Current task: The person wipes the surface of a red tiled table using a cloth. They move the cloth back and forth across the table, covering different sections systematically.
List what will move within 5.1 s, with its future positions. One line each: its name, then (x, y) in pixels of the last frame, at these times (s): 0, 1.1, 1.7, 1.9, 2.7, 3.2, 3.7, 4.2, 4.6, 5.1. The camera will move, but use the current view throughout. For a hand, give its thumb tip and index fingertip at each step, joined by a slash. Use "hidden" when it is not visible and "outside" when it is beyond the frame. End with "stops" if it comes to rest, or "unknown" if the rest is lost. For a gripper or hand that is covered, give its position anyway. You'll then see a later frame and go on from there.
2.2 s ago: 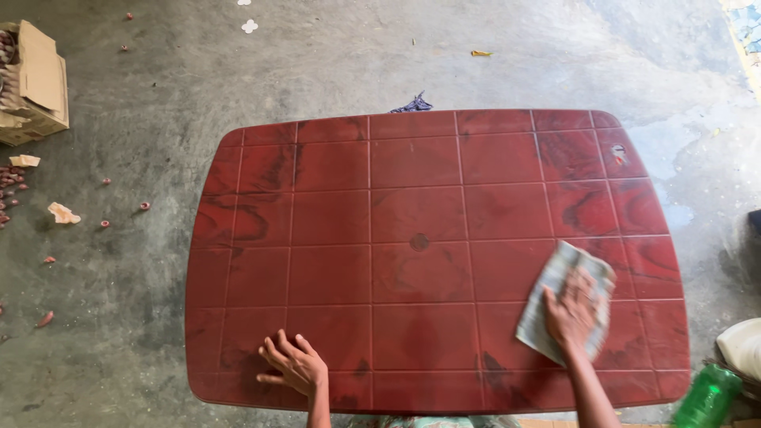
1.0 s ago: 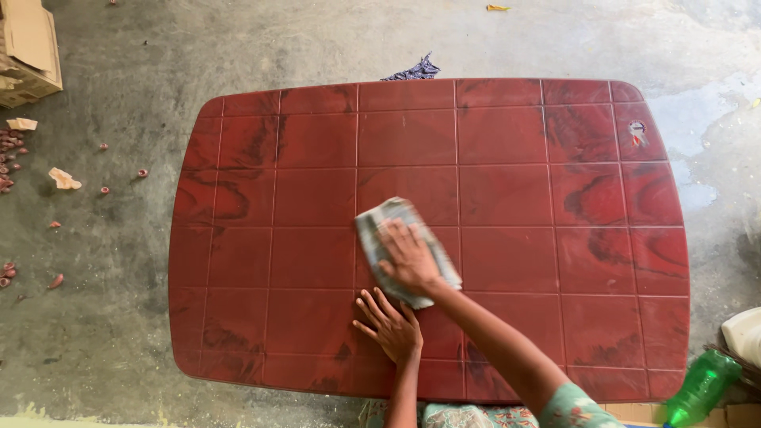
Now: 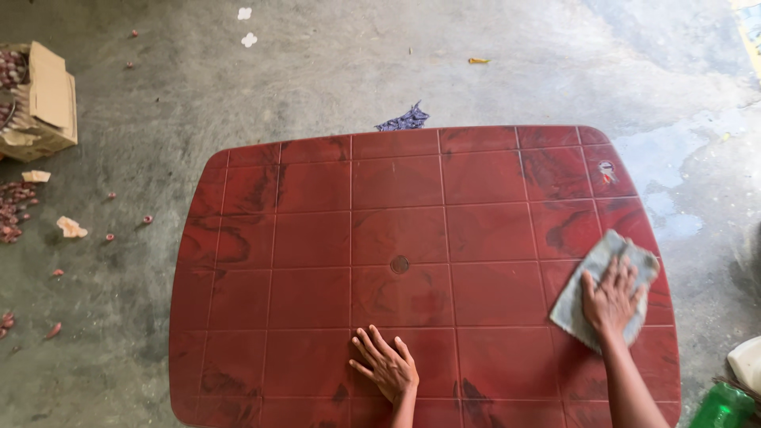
grey striped wiping cloth: (606, 291) (519, 341) (563, 393) (467, 397) (638, 363) (644, 308) (609, 400) (583, 324) (452, 368) (471, 353)
left hand: (396, 339)/(370, 327) (393, 341)/(371, 328) (369, 401)/(353, 381) (367, 406)/(348, 384) (414, 399)/(392, 386) (525, 409)/(488, 402) (531, 411)/(490, 402) (528, 418)/(493, 403) (465, 381)/(448, 357) (490, 356)/(471, 326)
right hand: (582, 270)/(616, 251) (492, 337)/(511, 304) (533, 381)/(561, 351) (441, 399)/(455, 359) (606, 357)/(617, 325) (614, 310)/(612, 277) (585, 413)/(563, 379) (555, 321)/(559, 287) (450, 357)/(438, 331) (509, 346)/(529, 319)

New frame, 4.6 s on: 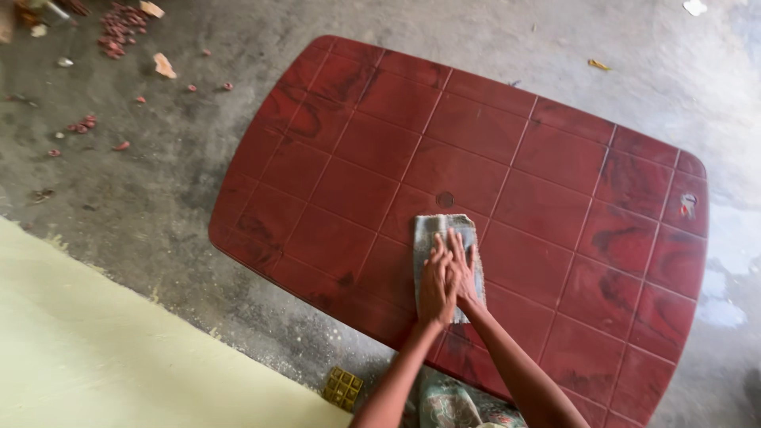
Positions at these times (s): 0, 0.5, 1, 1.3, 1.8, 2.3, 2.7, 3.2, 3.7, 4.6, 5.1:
grey striped wiping cloth: (447, 266) (467, 264) (440, 224) (393, 196) (320, 155) (277, 167) (256, 213) (355, 223) (445, 293) (272, 215) (302, 155)
left hand: (457, 273)/(448, 254) (484, 273)/(477, 243) (456, 236)/(455, 206) (411, 207)/(407, 179) (340, 164)/(331, 139) (293, 175)/(280, 154) (270, 219)/(255, 199) (376, 229)/(362, 203) (457, 313)/(466, 279) (293, 219)/(276, 196) (322, 162)/(309, 138)
right hand: (447, 262)/(446, 235) (505, 270)/(534, 254) (505, 271)/(535, 254) (490, 259)/(517, 247) (469, 246)/(498, 235) (469, 246)/(498, 235) (460, 248)/(491, 234) (504, 310)/(531, 289) (498, 316)/(529, 294) (427, 183)/(456, 146) (436, 159)/(470, 125)

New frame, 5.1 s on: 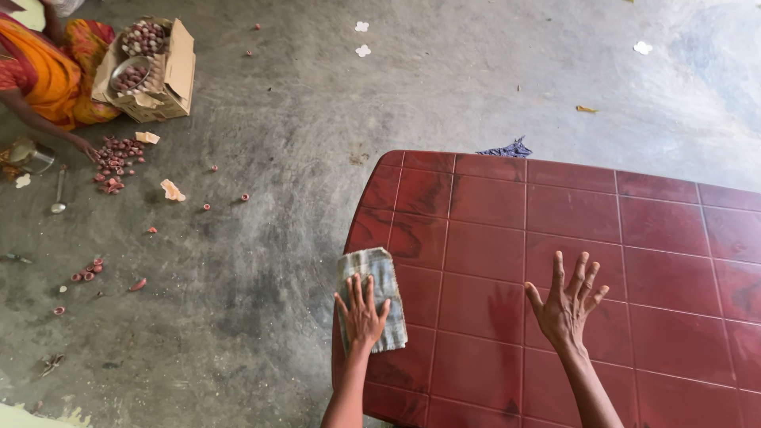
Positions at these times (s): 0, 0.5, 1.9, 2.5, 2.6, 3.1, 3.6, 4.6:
grey striped wiping cloth: (371, 300) (381, 256) (413, 214) (422, 205) (435, 199) (569, 186) (731, 218) (550, 228)
left hand: (388, 299)/(368, 275) (399, 259)/(383, 235) (378, 235)/(352, 220) (456, 292)/(432, 272) (463, 293)/(439, 273) (435, 288)/(418, 270) (439, 280)/(421, 263) (463, 282)/(439, 266)
right hand: (526, 290)/(560, 255) (524, 268)/(523, 258) (485, 195)/(476, 182) (399, 210)/(404, 185) (413, 204)/(419, 179) (543, 184)/(555, 162) (706, 205)/(731, 193) (525, 225)/(541, 204)

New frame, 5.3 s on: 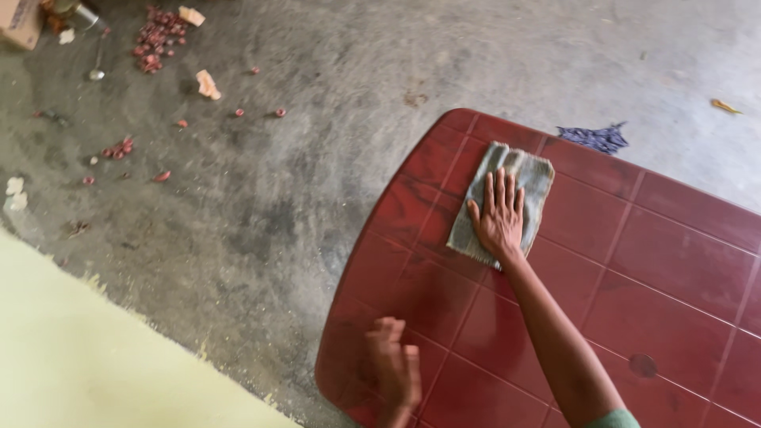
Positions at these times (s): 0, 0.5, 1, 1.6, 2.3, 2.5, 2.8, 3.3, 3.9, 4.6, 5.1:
grey striped wiping cloth: (501, 206) (424, 241) (355, 363) (508, 343) outside (685, 403) (563, 298) (386, 330) (529, 228) (673, 263) (445, 221)
left hand: (407, 345)/(390, 322) (323, 356)/(311, 338) (305, 359)/(298, 340) (378, 373)/(353, 353) (390, 364)/(367, 348) (393, 363)/(369, 348) (394, 361)/(369, 346) (392, 367)/(365, 345) stops
right hand: (470, 203)/(492, 174) (394, 255)/(394, 221) (330, 394)/(315, 358) (477, 341)/(493, 307) outside (652, 366)/(696, 353) (531, 287)/(554, 259) (370, 358)/(352, 326) (496, 230)/(518, 197) (641, 239)/(682, 227) (419, 234)/(422, 199)

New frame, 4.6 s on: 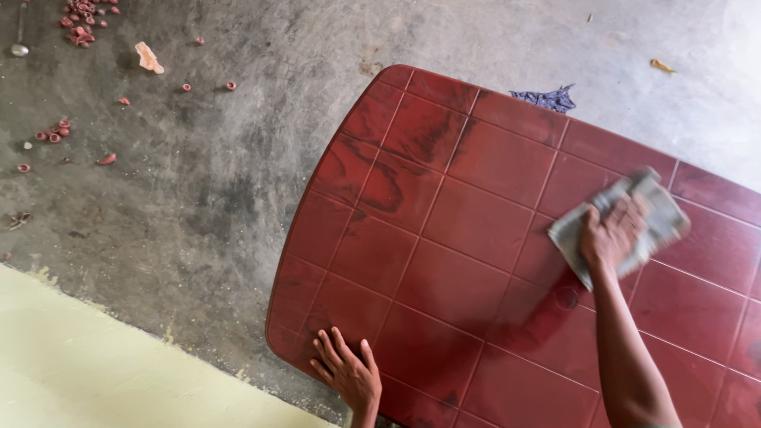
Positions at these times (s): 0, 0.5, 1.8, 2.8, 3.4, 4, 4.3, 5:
grey striped wiping cloth: (620, 229) (408, 198) (689, 213) (717, 298) (555, 234) (439, 263) (542, 279) (508, 325)
left hand: (363, 341)/(333, 330) (363, 342)/(331, 331) (396, 330)/(373, 317) (437, 320)/(410, 307) (449, 334)/(422, 318) (450, 339)/(425, 323) (446, 339)/(420, 323) (526, 330)/(518, 291)
right hand: (592, 208)/(629, 195) (382, 212)/(384, 177) (658, 196)/(693, 179) (693, 278)/(728, 267) (523, 227)/(549, 202) (410, 273)/(421, 235) (508, 278)/(531, 248) (511, 324)/(520, 303)

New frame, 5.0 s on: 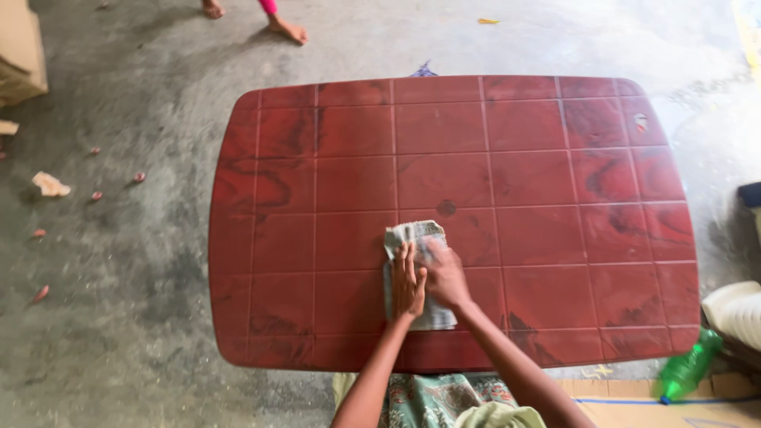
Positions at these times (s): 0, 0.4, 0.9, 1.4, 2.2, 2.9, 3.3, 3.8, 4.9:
grey striped wiping cloth: (419, 275) (371, 225) (287, 286) (400, 240) (244, 323) (231, 243) (275, 290) (278, 259) (188, 304)
left hand: (428, 270)/(412, 243) (392, 220)/(380, 194) (299, 262)/(271, 252) (421, 232)/(401, 209) (261, 319)/(235, 300) (255, 239)/(249, 213) (294, 306)/(307, 279) (297, 275)/(309, 247) (210, 312)/(211, 278)
right hand: (423, 273)/(425, 252) (491, 263)/(501, 239) (491, 259)/(501, 235) (490, 260)/(499, 236) (478, 278)/(490, 255) (330, 354)/(375, 332) (301, 347)/(349, 318) (291, 358)/(342, 319) (295, 358)/(344, 316)

